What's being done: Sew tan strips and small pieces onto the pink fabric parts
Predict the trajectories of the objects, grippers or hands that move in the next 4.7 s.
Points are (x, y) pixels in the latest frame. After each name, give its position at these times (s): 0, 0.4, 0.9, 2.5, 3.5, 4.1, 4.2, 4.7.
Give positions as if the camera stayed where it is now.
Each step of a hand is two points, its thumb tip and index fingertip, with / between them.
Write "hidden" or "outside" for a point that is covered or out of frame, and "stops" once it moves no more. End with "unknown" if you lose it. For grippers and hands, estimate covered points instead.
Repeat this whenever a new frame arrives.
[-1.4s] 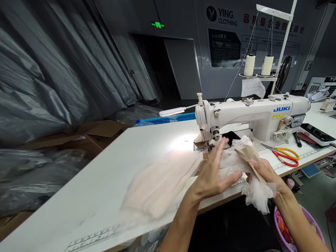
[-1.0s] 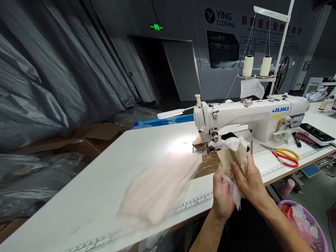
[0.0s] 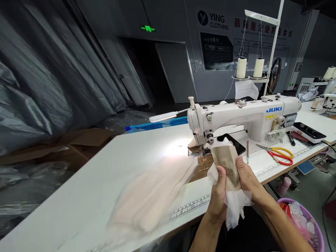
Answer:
bundle of white and tan fabric pieces: (229, 175) (226, 174) (222, 174) (215, 212) (226, 204) (210, 202) (204, 196) (198, 180)
white tying cord: hidden hidden (277, 134) (235, 215) (211, 207) (218, 198) (216, 204) (206, 185)
left hand: (222, 164)/(232, 155) (221, 163)/(225, 154) (217, 165)/(226, 166) (228, 232)/(230, 197) (197, 197)/(194, 215) (216, 238)/(235, 194) (215, 223)/(230, 180) (217, 175)/(222, 174)

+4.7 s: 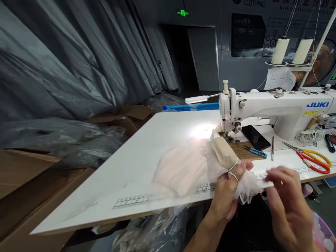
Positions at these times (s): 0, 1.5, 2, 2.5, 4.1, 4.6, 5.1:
bundle of white and tan fabric pieces: (231, 165) hidden (267, 128) stops
stack of sheer pink fabric parts: (182, 168) (189, 158) (168, 151) (174, 136) (166, 142) (173, 145) (165, 141)
tan fabric strip: (217, 130) (217, 130) (217, 130) (217, 130) (218, 124) (214, 121) (214, 121)
black smartphone: (256, 137) (256, 137) (251, 136) (250, 131) (253, 136) stops
left hand: (246, 164)/(247, 164) (193, 184)/(196, 157) (176, 154)/(183, 153) (198, 129)/(188, 135) (216, 133)/(215, 137) (181, 133)/(184, 130) (182, 144)/(176, 144)

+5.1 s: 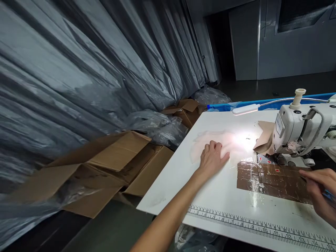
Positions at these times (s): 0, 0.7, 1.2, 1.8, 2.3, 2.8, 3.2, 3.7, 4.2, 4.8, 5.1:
single sheer pink fabric piece: hidden (237, 148) (238, 150) (258, 176) (270, 186) (265, 181) (277, 181) (273, 176) (279, 176) (275, 176) (274, 176)
blue thread snips: (326, 193) (320, 188) stops
left hand: (226, 153)/(221, 151) (224, 149)/(223, 154) (226, 149)/(227, 152) (258, 181)/(256, 167) (252, 183)/(247, 173) (165, 168)/(150, 163) (276, 198)/(282, 167) (272, 181)/(269, 170) (274, 164)/(267, 167) (267, 156)/(256, 159) (267, 156)/(257, 159)
right hand: (309, 184)/(299, 176) (251, 162)/(248, 151) (256, 163)/(248, 161) (263, 176)/(264, 180) unknown

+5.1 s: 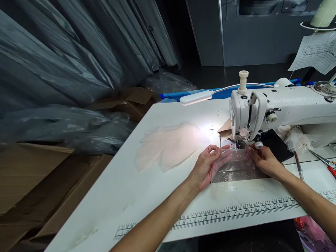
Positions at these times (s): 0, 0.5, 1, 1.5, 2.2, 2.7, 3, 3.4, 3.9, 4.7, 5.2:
single sheer pink fabric piece: (234, 165) (235, 163) (251, 246) (239, 167) (229, 161) (229, 162) (231, 161) stops
left hand: (224, 148)/(216, 152) (228, 152)/(222, 154) (272, 237)/(276, 196) (227, 163)/(220, 164) (223, 158)/(225, 154) (221, 157)/(218, 146) (231, 181)/(231, 180) (234, 173)/(235, 173) (231, 173)/(233, 174) (232, 177)/(235, 178) (233, 178)/(236, 179)
right hand: (243, 149)/(246, 152) (250, 147)/(253, 149) (249, 238)/(254, 246) (249, 154)/(254, 159) (233, 166)/(232, 168) (244, 162)/(234, 158) (243, 158)/(235, 153) (242, 160)/(234, 153) (246, 160)/(236, 154) (246, 161)/(235, 156) (246, 162)/(236, 159)

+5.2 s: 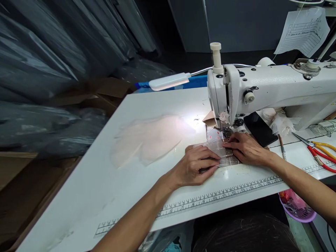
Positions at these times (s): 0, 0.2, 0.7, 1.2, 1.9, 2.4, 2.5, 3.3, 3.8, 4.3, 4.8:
left hand: (218, 165)/(221, 165) (219, 165)/(221, 166) (219, 164)/(219, 158) (220, 146)/(221, 140) (220, 146)/(223, 137) (220, 147)/(223, 137) (220, 147)/(224, 137) (221, 147)/(223, 136) (222, 147)/(224, 136) (222, 147)/(225, 144) (222, 153)/(224, 147)
right hand: (232, 149)/(222, 147) (232, 148)/(222, 146) (233, 153)/(221, 154) (233, 151)/(222, 150) (233, 150)/(222, 146) stops

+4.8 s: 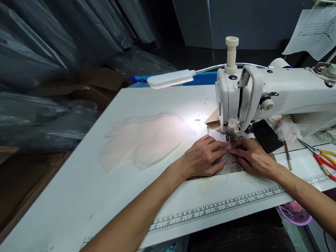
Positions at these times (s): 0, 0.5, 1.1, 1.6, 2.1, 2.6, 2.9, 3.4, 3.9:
single sheer pink fabric piece: (226, 155) (227, 154) (224, 149) (220, 142) stops
left hand: (226, 159)/(228, 152) (226, 153)/(227, 146) (221, 133)/(221, 131) (222, 152)/(224, 152) (225, 157)/(228, 159) (226, 150)/(228, 152) (228, 160)/(229, 159) stops
right hand: (239, 155)/(227, 152) (243, 160)/(227, 153) (244, 155)/(231, 145) (254, 156)/(243, 153) (242, 148)/(236, 150) (239, 160)/(225, 159) (242, 151)/(233, 155) (238, 148)/(227, 147) (239, 148)/(228, 147)

